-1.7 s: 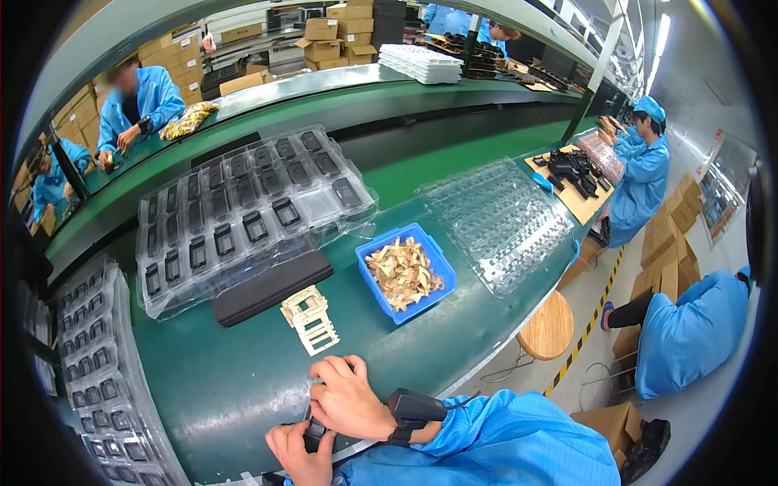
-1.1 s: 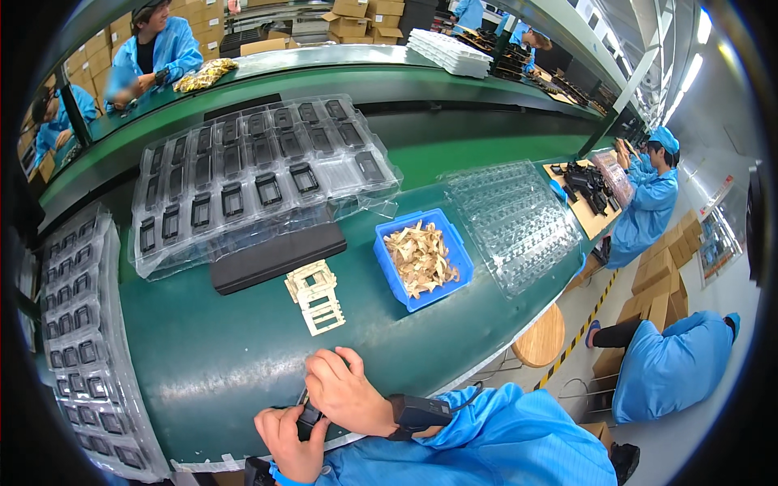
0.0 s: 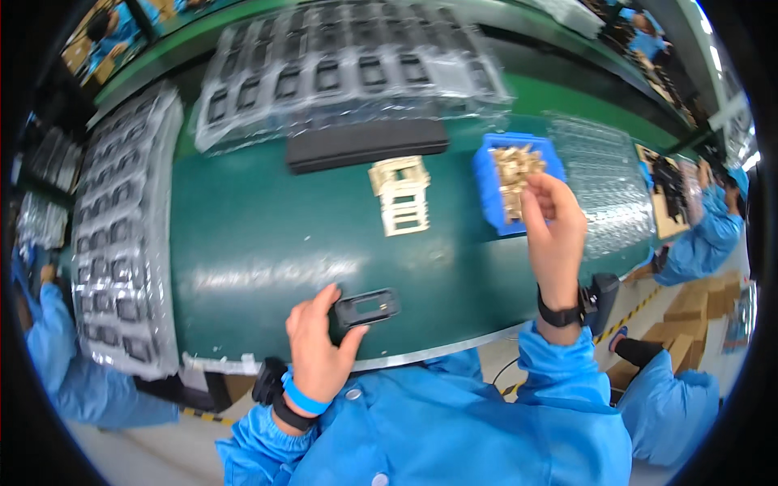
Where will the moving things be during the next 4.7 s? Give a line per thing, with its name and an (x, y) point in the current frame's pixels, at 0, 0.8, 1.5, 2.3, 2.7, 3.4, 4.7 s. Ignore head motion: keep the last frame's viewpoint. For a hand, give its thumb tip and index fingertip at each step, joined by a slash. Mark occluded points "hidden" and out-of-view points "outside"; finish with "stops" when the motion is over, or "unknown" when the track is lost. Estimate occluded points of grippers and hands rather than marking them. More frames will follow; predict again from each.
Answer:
black plastic housing: (367, 307) (370, 306) (354, 312) (360, 312) (361, 314) (359, 317) (449, 80)
left hand: (360, 333)/(332, 287) (351, 301)/(347, 299) (336, 306)/(336, 301) (334, 307)/(332, 302) (333, 307)/(331, 297) (333, 309)/(331, 300) (362, 300)/(356, 285)
right hand: (516, 200)/(519, 188) (378, 300)/(368, 288) (367, 304)/(367, 300) (368, 302)/(375, 297) (371, 301)/(375, 298) (369, 306)/(373, 301) (462, 79)/(469, 82)

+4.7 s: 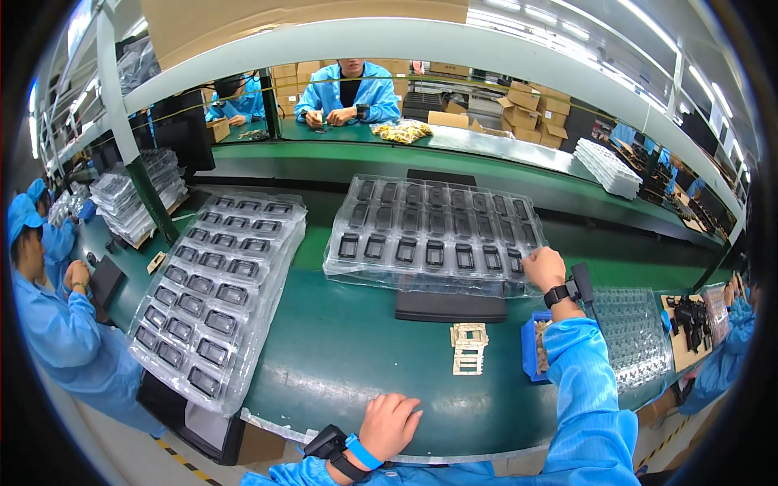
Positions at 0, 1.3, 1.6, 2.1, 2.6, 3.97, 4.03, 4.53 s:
right hand: (526, 260)/(531, 262) (415, 404)/(416, 400) (415, 406)/(417, 402) stops

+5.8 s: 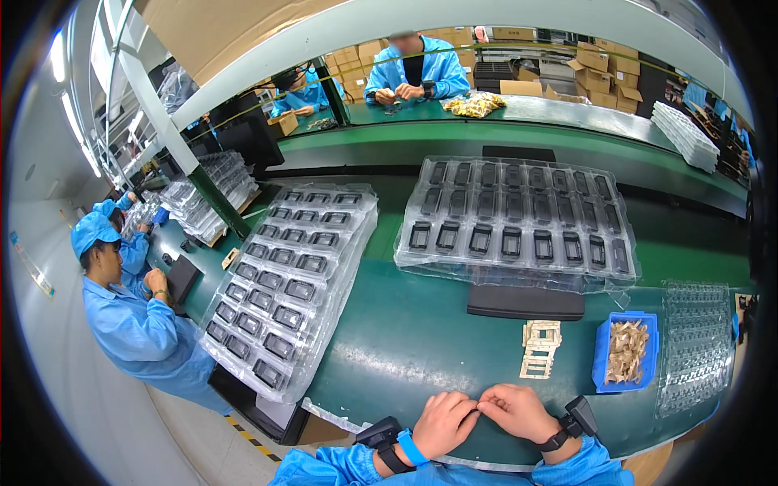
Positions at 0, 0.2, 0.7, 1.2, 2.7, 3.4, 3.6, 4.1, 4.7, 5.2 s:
black plastic housing: (620, 255) (620, 255) (620, 255) (620, 255) (475, 406) (470, 416) (487, 407) (485, 414) (495, 413) (495, 413)
adhesive frame with tan paper backing: (536, 363) (536, 363) (536, 363) (536, 363) hidden hidden hidden (533, 366) (510, 395) (502, 384)
left hand: (478, 415)/(477, 405) (477, 414)/(477, 405) (472, 417)/(472, 409) (470, 416)/(471, 410) (457, 410)/(466, 402) (446, 407)/(438, 402) (456, 405)/(457, 396) (468, 431)/(475, 395) (493, 401)/(494, 396) (473, 398)/(472, 401)
right hand: (480, 406)/(483, 402) (479, 407)/(482, 402) (473, 404)/(477, 398) (569, 343)/(571, 342) (457, 419)/(455, 413) (698, 395)/(701, 390) (626, 407)/(628, 400) (523, 383)/(529, 375) (515, 415)/(512, 405) (487, 405)/(495, 401)

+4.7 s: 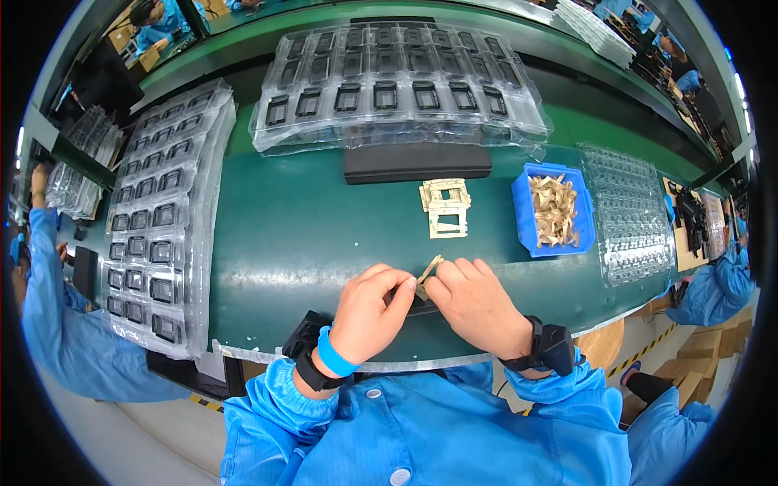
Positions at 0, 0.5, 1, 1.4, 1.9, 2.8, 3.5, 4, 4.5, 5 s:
adhesive frame with tan paper backing: (427, 275) (407, 262) (414, 272) (420, 280) (430, 285) (408, 277) (403, 281) (415, 292) (415, 291) (405, 289)
left hand: (409, 285)/(408, 279) (384, 286)/(385, 290) (385, 290)/(387, 289) (397, 298)/(400, 310) (405, 303)/(406, 304) (382, 289)/(387, 294) (376, 285)/(384, 292) (392, 296)/(398, 304) (391, 288)/(395, 300) (386, 287)/(393, 290)
right hand: (441, 298)/(434, 287) (403, 291)/(411, 285) (395, 297)/(407, 294) (418, 319)/(421, 312) (419, 316)/(423, 303) (408, 306)/(409, 298) (414, 316)/(422, 314) (575, 217)/(572, 210) (446, 283)/(440, 288) (433, 287)/(428, 290)

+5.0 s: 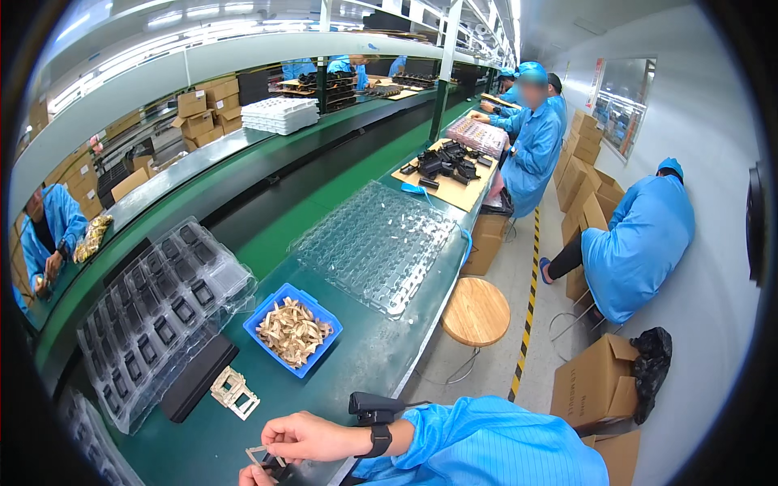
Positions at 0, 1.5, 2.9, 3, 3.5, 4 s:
adhesive frame with tan paper backing: (265, 460) (258, 456) (277, 461) (287, 468) (311, 425) (320, 422)
left hand: (255, 467)/(265, 465) (266, 470)/(273, 472) (288, 472)/(288, 470) (288, 471)/(288, 468) (259, 457)/(259, 457) (281, 355)/(278, 349)
right hand: (268, 449)/(272, 451) (282, 470)/(271, 464) (299, 466)/(287, 465) (297, 461)/(287, 460) (321, 420)/(315, 417) (331, 415)/(325, 413)

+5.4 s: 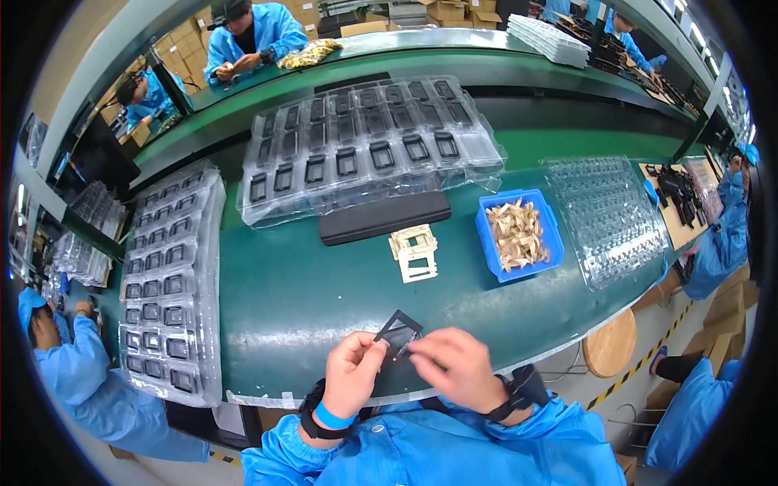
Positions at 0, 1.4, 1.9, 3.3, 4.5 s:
left hand: (380, 343)/(383, 345) (390, 366)/(381, 348) (390, 365)/(383, 354) (389, 366)/(387, 344) (387, 330)/(388, 320)
right hand: (418, 357)/(414, 342) (414, 334)/(418, 336) (416, 335)/(420, 335) (414, 337)/(419, 334) (412, 329)/(413, 323)

